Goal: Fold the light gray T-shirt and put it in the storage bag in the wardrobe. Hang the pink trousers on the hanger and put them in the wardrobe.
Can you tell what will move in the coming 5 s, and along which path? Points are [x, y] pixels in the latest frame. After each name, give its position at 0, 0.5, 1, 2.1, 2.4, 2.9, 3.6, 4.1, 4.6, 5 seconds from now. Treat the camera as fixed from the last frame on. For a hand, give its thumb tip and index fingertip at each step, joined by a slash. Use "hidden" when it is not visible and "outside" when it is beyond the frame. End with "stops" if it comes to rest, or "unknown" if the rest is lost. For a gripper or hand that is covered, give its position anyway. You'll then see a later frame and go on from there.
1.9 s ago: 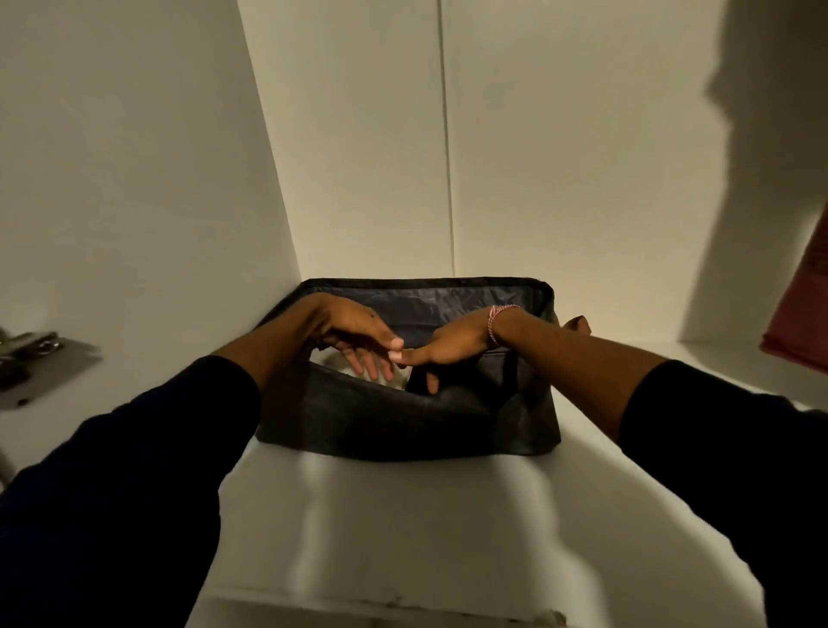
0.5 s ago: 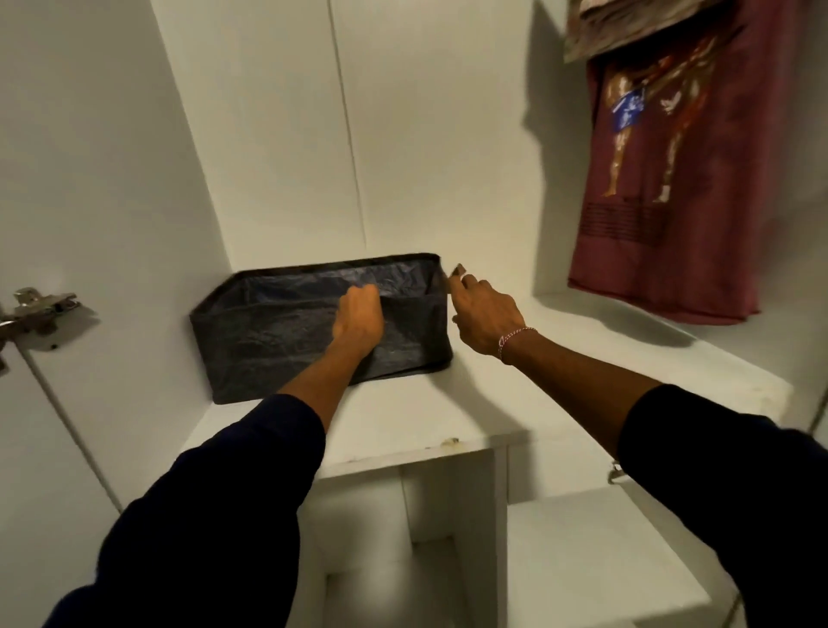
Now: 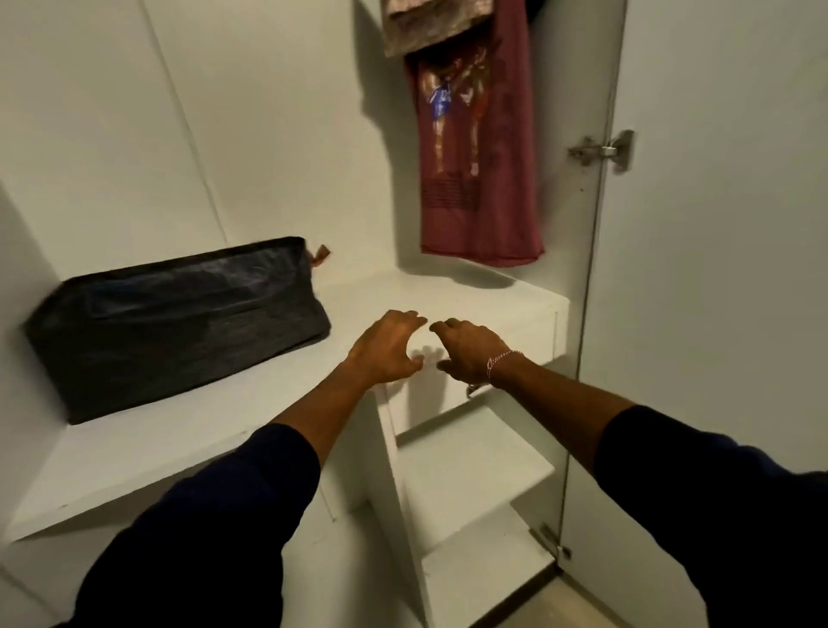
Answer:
left hand: [423, 357]/[419, 317] outside/[827, 490] outside unknown
right hand: [440, 363]/[438, 330] outside outside unknown

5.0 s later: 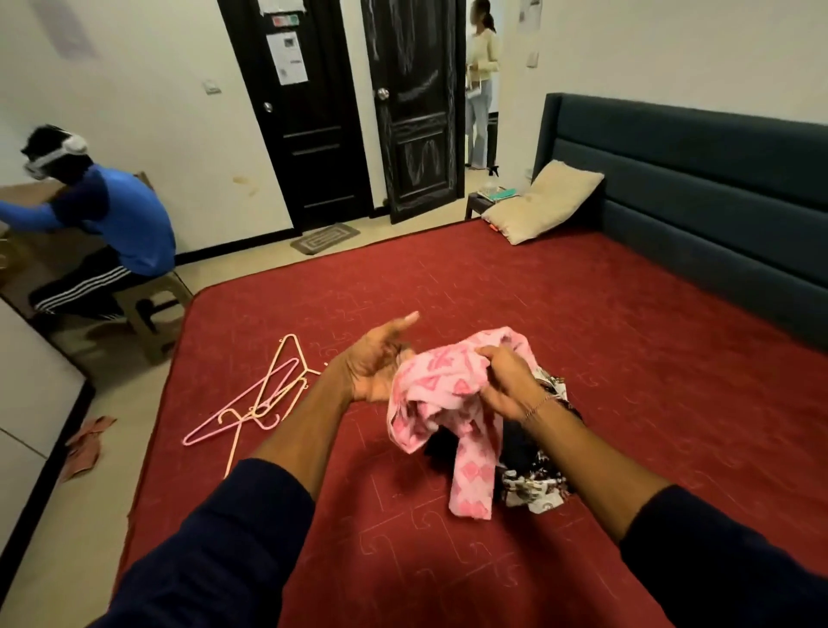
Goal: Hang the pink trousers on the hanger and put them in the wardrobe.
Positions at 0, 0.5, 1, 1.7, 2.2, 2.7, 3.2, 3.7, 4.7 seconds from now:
pink patterned trousers: [450, 399] [419, 389] [367, 423] [341, 624] [341, 624] [340, 599] [319, 611] [273, 615] [237, 463]
left hand: [431, 322]/[429, 374] [391, 351]/[398, 360] [325, 331]/[331, 332] [298, 400]/[301, 407] [350, 590]/[355, 597] outside/[389, 627] [349, 606]/[347, 590] [250, 524]/[263, 473] [56, 297]/[29, 314]
right hand: [466, 353]/[461, 356] [402, 375]/[376, 364] [425, 416]/[425, 430] [350, 487]/[353, 477] [404, 616]/[408, 619] outside [361, 586]/[349, 581] [273, 526]/[306, 523] [259, 279]/[310, 220]

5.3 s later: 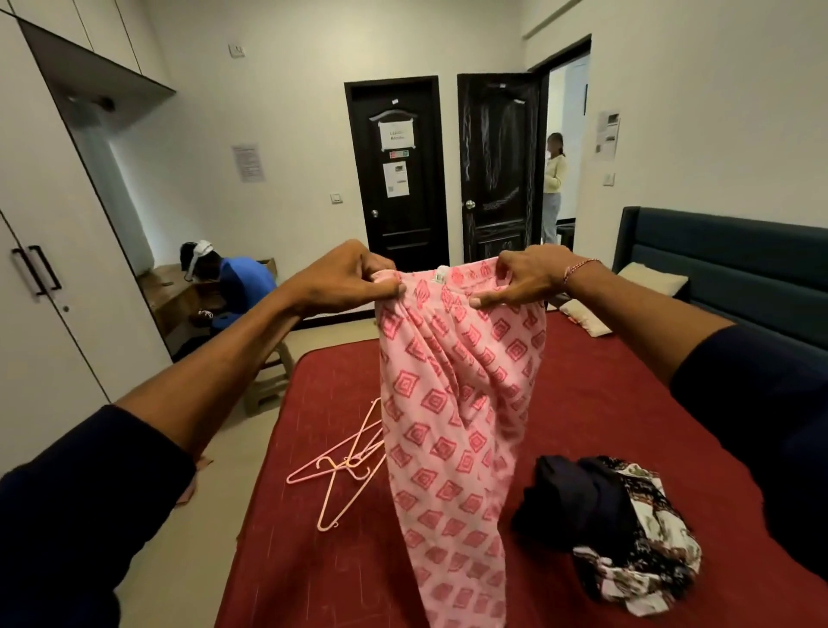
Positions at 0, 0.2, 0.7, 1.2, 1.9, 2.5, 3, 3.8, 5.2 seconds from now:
pink patterned trousers: [453, 414] [440, 408] [448, 404] [445, 411] [436, 410] [438, 414] [461, 421] [420, 422] [429, 399]
left hand: [402, 290]/[393, 304] [393, 284]/[381, 293] [369, 286]/[341, 283] [355, 252]/[350, 240] [371, 245]/[362, 251] [419, 268]/[414, 256] [448, 288]/[434, 270] [372, 247]/[375, 254] [428, 190]/[402, 205]
right hand: [469, 305]/[500, 279] [487, 282]/[505, 270] [498, 270]/[508, 280] [488, 245]/[506, 248] [496, 283]/[436, 262] [433, 271]/[445, 275] [442, 275]/[448, 280] [457, 265]/[444, 240] [457, 296]/[480, 295]

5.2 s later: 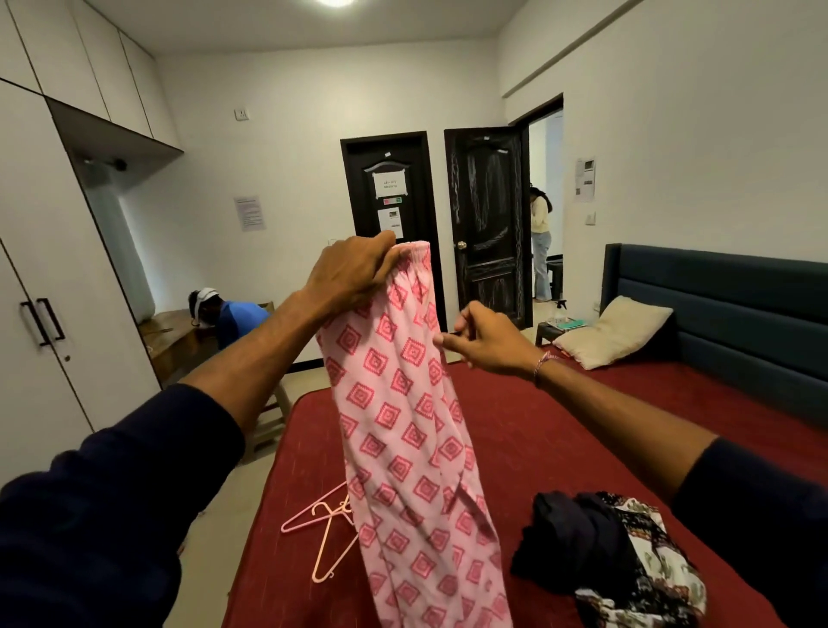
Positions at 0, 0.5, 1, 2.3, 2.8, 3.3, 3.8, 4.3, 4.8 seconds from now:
pink patterned trousers: [411, 434] [380, 383] [364, 390] [333, 394] [378, 434] [476, 526] outside outside outside
left hand: [405, 246]/[384, 259] [399, 196]/[375, 205] [362, 182]/[339, 189] [244, 187]/[219, 202] [207, 257]/[179, 274] [298, 371]/[281, 405] outside outside outside
right hand: [436, 337]/[458, 335] [430, 363]/[421, 421] [433, 340]/[418, 360] [422, 342]/[425, 347] [469, 344]/[468, 342] [577, 399]/[568, 391] [412, 578]/[406, 587] outside outside

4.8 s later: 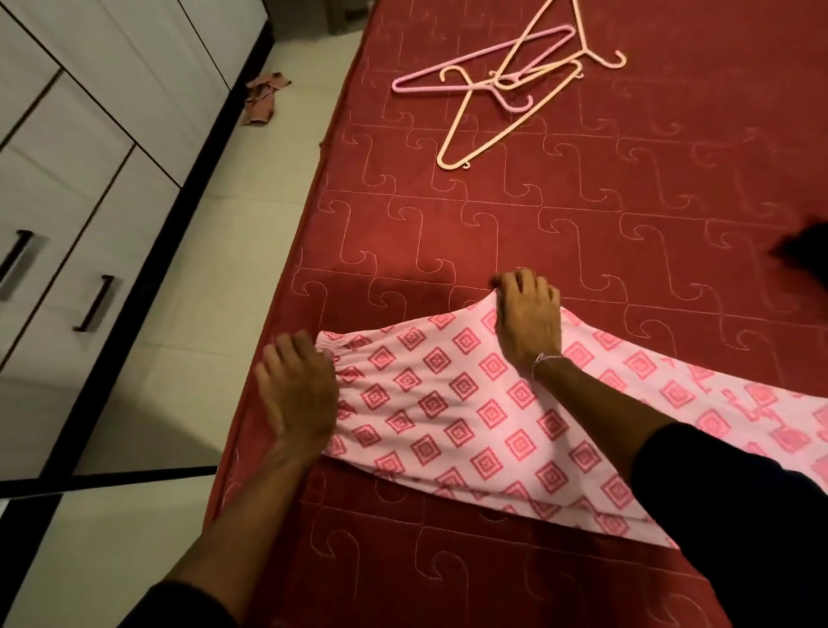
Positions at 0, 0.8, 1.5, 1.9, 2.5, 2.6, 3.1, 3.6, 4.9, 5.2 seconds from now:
pink patterned trousers: [517, 421] [519, 412] [508, 402] [517, 405] [507, 413] [500, 412] [502, 416] [517, 418] [514, 425] [511, 424]
left hand: [322, 354]/[303, 348] [556, 485]/[539, 403] [633, 515]/[625, 497] [659, 518]/[636, 497] [705, 454]/[701, 421] [703, 451]/[691, 401] [692, 438]/[696, 429] [756, 433]/[779, 432] [533, 311]/[533, 288] [543, 328]/[528, 308]
right hand: [504, 296]/[503, 284] [657, 479]/[673, 442] outside outside outside [805, 484]/[801, 449] [827, 495]/outside outside [797, 405]/[815, 416] [698, 373]/[743, 357]

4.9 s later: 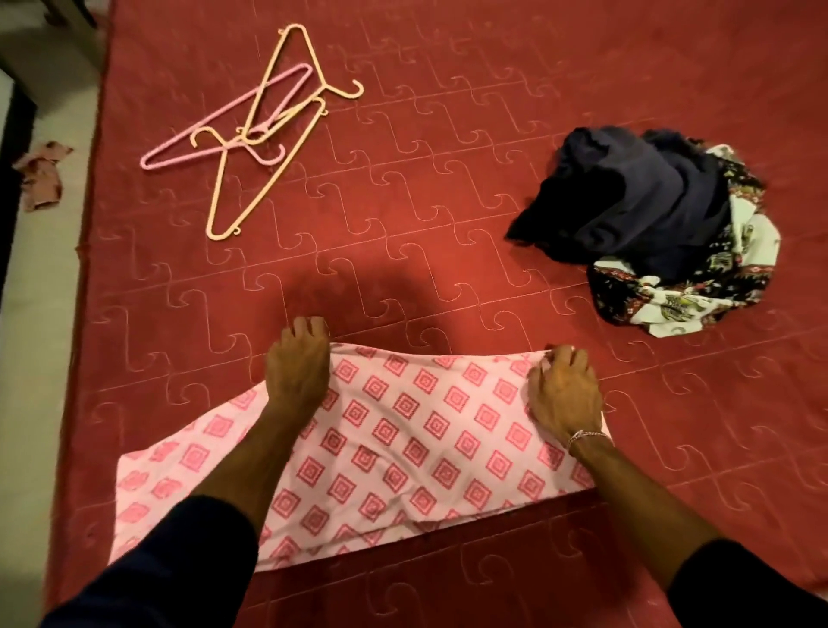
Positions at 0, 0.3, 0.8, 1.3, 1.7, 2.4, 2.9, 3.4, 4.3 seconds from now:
pink patterned trousers: [362, 453] [360, 453] [360, 453] [360, 453] [360, 453] [360, 453] [360, 453] [399, 430] [434, 425]
peach plastic hanger: [254, 166] [254, 166] [254, 166] [254, 166] [265, 215] [267, 342] [290, 389] [283, 416] [299, 441]
left hand: [327, 359]/[319, 339] [340, 371]/[324, 356] [304, 358]/[300, 325] [299, 348]/[275, 300] [300, 350]/[283, 301] [274, 380]/[263, 374] [196, 395]/[236, 389] [166, 481]/[118, 493] [241, 478]/[249, 484]
right hand: [536, 367]/[554, 368] [462, 369]/[495, 340] [297, 318]/[288, 282] [224, 266]/[220, 236] [241, 291]/[253, 288] [279, 464]/[295, 454] [268, 504]/[293, 457] [272, 481]/[275, 460] [259, 488]/[259, 503]

